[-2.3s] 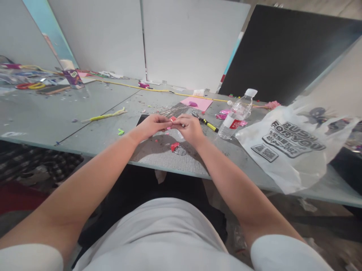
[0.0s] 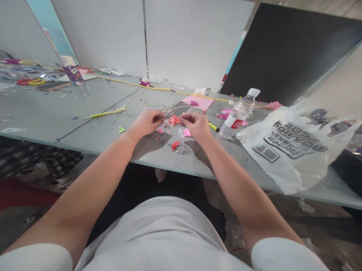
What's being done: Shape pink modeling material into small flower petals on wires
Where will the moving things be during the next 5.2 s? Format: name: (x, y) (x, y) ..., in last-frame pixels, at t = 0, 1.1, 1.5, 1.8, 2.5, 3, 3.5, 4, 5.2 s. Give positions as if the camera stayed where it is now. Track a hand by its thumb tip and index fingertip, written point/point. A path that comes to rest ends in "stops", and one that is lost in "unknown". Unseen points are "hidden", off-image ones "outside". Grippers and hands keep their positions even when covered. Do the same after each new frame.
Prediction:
pink clay petal: (181, 117) (172, 168) (175, 178) (173, 178) (173, 170) (175, 161) (172, 170) (165, 173) (183, 190)
left hand: (163, 121)/(164, 121) (178, 169)/(168, 180) (170, 182)/(163, 194) (168, 171)/(161, 187) (170, 168)/(154, 185) (171, 168)/(156, 183) (173, 169)/(159, 182) (168, 172)/(151, 186) (164, 172)/(152, 186)
right hand: (180, 117)/(180, 117) (179, 173)/(157, 162) (170, 194)/(169, 181) (169, 180)/(176, 175) (179, 170)/(168, 170) (184, 166)/(171, 163) (174, 171)/(169, 173) (179, 177)/(160, 176) (171, 200)/(177, 180)

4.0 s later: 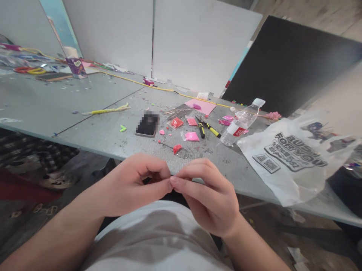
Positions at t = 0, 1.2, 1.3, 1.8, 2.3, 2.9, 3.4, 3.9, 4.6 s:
small pink clay flower: (169, 132) (169, 132) (169, 132) (170, 134) (171, 134) (181, 150) (189, 179) (189, 187) (189, 188)
pink clay petal: (171, 181) (189, 202) (194, 204) (193, 140) (188, 141) (192, 167) (192, 188) (193, 198) (192, 199)
left hand: (174, 181)/(155, 195) (169, 180)/(156, 195) (167, 175)/(156, 188) (166, 137)/(166, 135) (169, 134)/(169, 136) (180, 155)/(178, 153) (187, 187)/(187, 183) (187, 196)/(187, 192) (191, 196)/(191, 192)
right hand: (185, 187)/(168, 186) (178, 213)/(183, 190) (182, 217)/(185, 190) (191, 137)/(196, 138) (184, 143)/(190, 144) (184, 169)/(190, 162) (186, 199)/(192, 180) (188, 212)/(199, 197) (185, 211)/(200, 195)

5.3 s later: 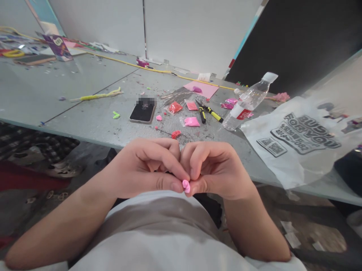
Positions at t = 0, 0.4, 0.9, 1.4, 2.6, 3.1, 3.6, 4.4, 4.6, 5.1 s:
small pink clay flower: (186, 184) (185, 193) (185, 196) (186, 195) (185, 194) (183, 190) (178, 186) (173, 174) (171, 172) (175, 110)
pink clay petal: (188, 189) (188, 195) (188, 199) hidden hidden hidden hidden hidden hidden hidden
left hand: (191, 194)/(193, 189) (189, 203)/(192, 195) (190, 204)/(191, 202) (190, 203)/(194, 197) (190, 199)/(197, 194) (189, 193)/(187, 191) (186, 196)/(180, 189) (177, 185)/(174, 175) (178, 183)/(173, 173) (179, 115)/(173, 112)
right hand: (183, 206)/(198, 185) (190, 219)/(197, 186) (188, 212)/(192, 171) (186, 206)/(195, 172) (190, 207)/(199, 171) (186, 200)/(200, 170) (182, 200)/(198, 172) (188, 164)/(193, 167) (192, 157)/(188, 159) (204, 86)/(203, 92)

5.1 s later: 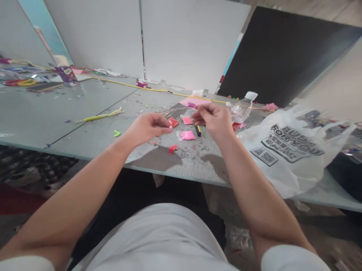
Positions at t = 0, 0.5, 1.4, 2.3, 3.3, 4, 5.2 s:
small pink clay flower: (170, 128) (171, 138) hidden (170, 140) stops
left hand: (174, 132)/(169, 130) (171, 140)/(171, 140) (160, 136)/(160, 135) (173, 128)/(172, 123) (165, 135)/(166, 133) (163, 135)/(163, 134) (166, 135)/(164, 136)
right hand: (195, 107)/(194, 111) (187, 126)/(188, 130) (192, 126)/(187, 121) (172, 127)/(172, 130) (180, 125)/(181, 124) (180, 126)/(182, 129) (186, 124)/(184, 130)

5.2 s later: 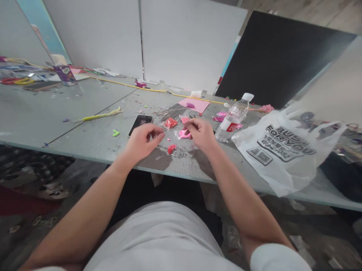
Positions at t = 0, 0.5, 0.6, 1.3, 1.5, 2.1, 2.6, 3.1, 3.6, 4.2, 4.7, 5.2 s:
small pink clay piece: (185, 126) (168, 171) (168, 176) (168, 189) (166, 189) (164, 172) (166, 186) (161, 183) (170, 171) (167, 171) hidden hidden
left hand: (164, 133)/(163, 134) (174, 169)/(168, 173) (173, 171)/(168, 177) (172, 185)/(167, 191) (169, 186)/(164, 193) (164, 169)/(166, 170) (165, 181)/(166, 186) (170, 176)/(165, 179) (169, 170)/(168, 173) (170, 170)/(165, 178) (164, 137)/(160, 141) (160, 136)/(156, 138)
right hand: (184, 123)/(183, 129) (172, 169)/(161, 172) (173, 174)/(158, 178) (163, 191)/(168, 182) (160, 193)/(165, 183) (163, 177)/(164, 168) (163, 191)/(169, 175) (169, 183)/(155, 188) (174, 173)/(167, 174) (174, 172)/(164, 173) (191, 143)/(192, 153) (186, 147)/(190, 149)

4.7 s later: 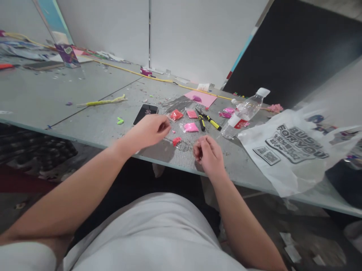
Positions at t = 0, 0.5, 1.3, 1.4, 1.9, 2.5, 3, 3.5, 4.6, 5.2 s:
small pink clay piece: hidden hidden hidden hidden (183, 158) (175, 177) (174, 185) (170, 185) (179, 165) (174, 175)
left hand: (171, 129)/(166, 133) (166, 128)/(161, 131) (164, 128)/(162, 131) (162, 128)/(163, 130) (175, 158)/(167, 167) (179, 181)/(173, 189) (172, 182)/(172, 193) (167, 180)/(162, 194) (174, 166)/(170, 177) (178, 172)/(174, 184)
right hand: (199, 137)/(199, 148) (193, 141)/(196, 143) (202, 138)/(200, 139) (201, 139)/(200, 142) (181, 155)/(183, 159) (178, 185)/(170, 183) (171, 191)/(176, 178) (172, 187)/(162, 182) (181, 165)/(178, 167) (175, 175)/(172, 174)

